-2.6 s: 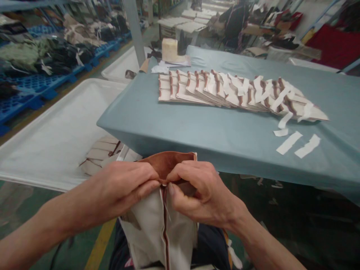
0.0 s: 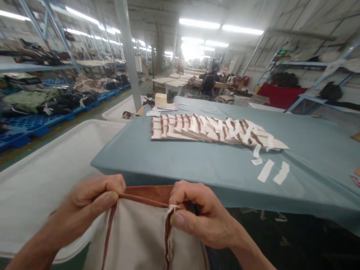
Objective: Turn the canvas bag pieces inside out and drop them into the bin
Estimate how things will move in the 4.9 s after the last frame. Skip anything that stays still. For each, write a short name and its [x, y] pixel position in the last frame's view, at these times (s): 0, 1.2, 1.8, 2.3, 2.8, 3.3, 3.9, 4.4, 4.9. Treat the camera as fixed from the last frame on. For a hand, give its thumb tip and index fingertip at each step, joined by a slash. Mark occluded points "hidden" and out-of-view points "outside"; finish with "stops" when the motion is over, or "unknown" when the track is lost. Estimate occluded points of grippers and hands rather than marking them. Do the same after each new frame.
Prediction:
cream canvas bag piece with brown trim: [149, 232] [174, 255] [169, 258] [166, 268] outside [164, 269] [165, 250] [166, 250] [174, 257]
left hand: [116, 191]/[114, 210] [161, 211]/[154, 233] [156, 223]/[156, 236] [161, 230]/[155, 243] [149, 225]/[151, 239] [150, 219]/[150, 233] [151, 214]/[156, 227] [155, 222]/[154, 237] [153, 236]/[166, 227]
right hand: [163, 223]/[176, 221] [171, 218]/[179, 230] [166, 223]/[177, 232] [164, 231]/[176, 237] [167, 229]/[168, 233] [166, 223]/[171, 226] [166, 222]/[169, 224] [166, 218]/[167, 225] [164, 207]/[172, 233]

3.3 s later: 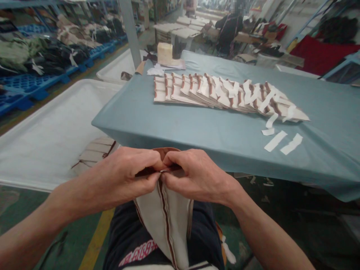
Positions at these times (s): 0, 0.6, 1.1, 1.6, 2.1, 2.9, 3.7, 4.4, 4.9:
cream canvas bag piece with brown trim: [165, 208] [166, 195] [167, 195] [176, 200] [183, 201] [181, 206] [169, 198] [180, 202] [172, 204]
left hand: [151, 170]/[152, 181] [152, 166]/[157, 177] [156, 172]/[155, 184] [153, 182]/[167, 177] [167, 188]/[176, 173] [177, 191]/[162, 200] [142, 175]/[119, 189] [181, 180]/[170, 189] [171, 177]/[169, 187]
right hand: [167, 175]/[172, 177] [167, 173]/[171, 176] [168, 170]/[168, 176] [166, 159]/[173, 182] [166, 159]/[179, 176] [183, 179]/[184, 194] [185, 176]/[196, 177] [171, 199]/[190, 182] [169, 186]/[186, 180]

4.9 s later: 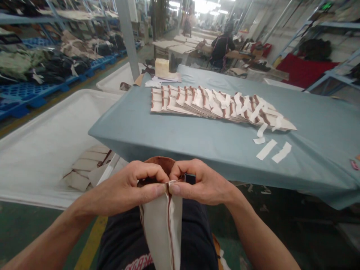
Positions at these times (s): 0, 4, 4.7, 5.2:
cream canvas bag piece with brown trim: [163, 216] [162, 181] [160, 193] [166, 200]
left hand: [163, 188]/[161, 199] [166, 153]/[169, 163] [165, 170]/[166, 183] [169, 171]/[164, 190]
right hand: [159, 198]/[177, 191] [172, 153]/[172, 164] [165, 158]/[164, 162] [168, 157]/[166, 166]

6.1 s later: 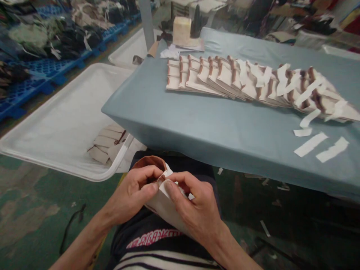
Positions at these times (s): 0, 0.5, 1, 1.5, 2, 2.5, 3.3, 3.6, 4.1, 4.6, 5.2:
cream canvas bag piece with brown trim: [163, 201] [157, 201] [154, 200] [161, 200] [166, 203] [174, 201] [183, 201] [183, 202] [183, 200] [186, 200] [182, 214]
left hand: [162, 184]/[163, 189] [159, 185]/[164, 189] [157, 181]/[164, 183] [161, 179]/[162, 186] [161, 180]/[163, 190] [168, 180]/[173, 186] [176, 178]/[182, 185] [175, 179]/[180, 184] [175, 178]/[179, 184] [173, 178]/[179, 184] [173, 187]/[175, 198]
right hand: [168, 182]/[163, 185] [166, 179]/[166, 184] [166, 176]/[163, 180] [167, 176]/[164, 177] [165, 178]/[168, 180] [173, 175]/[174, 177] [182, 173]/[181, 173] [182, 174]/[186, 180] [180, 173]/[184, 179] [171, 178]/[185, 175] [196, 152]/[191, 171]

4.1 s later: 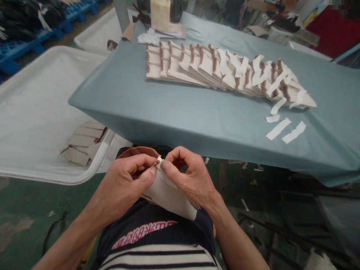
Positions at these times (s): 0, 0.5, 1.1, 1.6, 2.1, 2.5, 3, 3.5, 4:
cream canvas bag piece with brown trim: [166, 191] [168, 190] [164, 204] [158, 210] [165, 196] [161, 197] [156, 201] [151, 200] [164, 199]
left hand: [156, 169]/[161, 176] [154, 170]/[161, 176] [154, 179]/[157, 189] [144, 173]/[147, 178] [147, 164]/[160, 166] [149, 166]/[163, 172] [147, 166]/[142, 178] [139, 161]/[129, 183] [165, 154]/[152, 175]
right hand: [162, 163]/[167, 170] [150, 169]/[168, 165] [174, 139]/[173, 161] [159, 174]/[171, 171] [165, 168]/[169, 171] [162, 167]/[165, 171] [157, 183]/[158, 183] [162, 173]/[158, 180] [170, 168]/[174, 173]

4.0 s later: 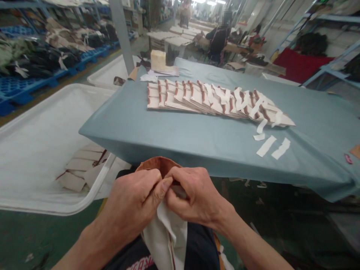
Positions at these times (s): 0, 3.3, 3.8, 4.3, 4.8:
cream canvas bag piece with brown trim: [166, 221] hidden hidden [69, 162] [69, 162]

